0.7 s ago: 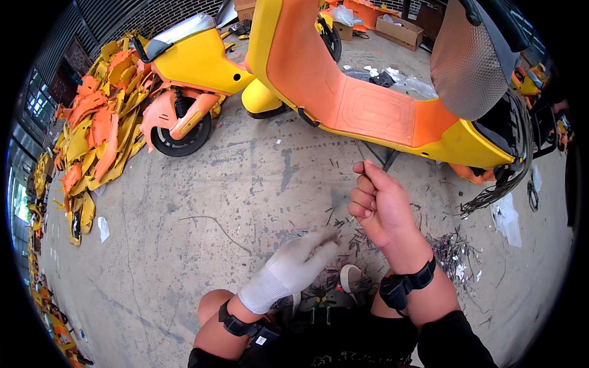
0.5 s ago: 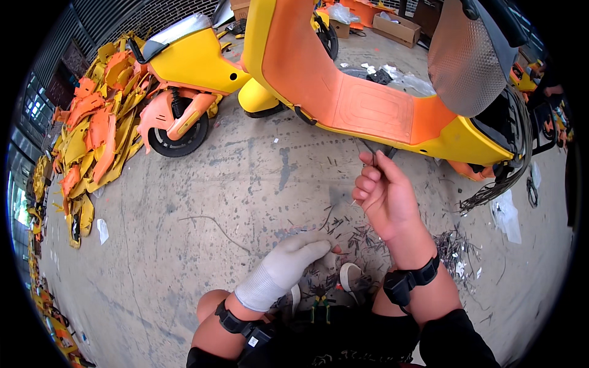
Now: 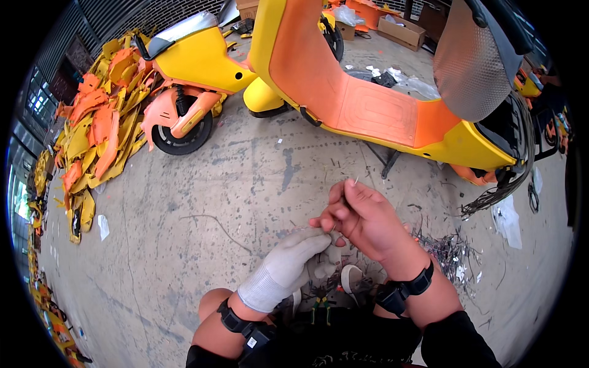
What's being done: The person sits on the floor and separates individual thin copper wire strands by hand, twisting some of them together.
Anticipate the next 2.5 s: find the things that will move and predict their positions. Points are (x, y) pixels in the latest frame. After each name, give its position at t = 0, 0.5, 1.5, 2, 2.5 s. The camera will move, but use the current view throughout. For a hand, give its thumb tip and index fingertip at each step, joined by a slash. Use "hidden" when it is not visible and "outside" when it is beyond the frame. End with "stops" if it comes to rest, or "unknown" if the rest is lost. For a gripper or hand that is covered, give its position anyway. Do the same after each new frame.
left hand: (321, 235)/(335, 240) (316, 240)/(336, 244) (336, 236)/(345, 240) (344, 213)/(350, 213) (322, 222)/(332, 222)
right hand: (350, 179)/(332, 199) (357, 173)/(350, 200) (375, 161)/(371, 179) unknown

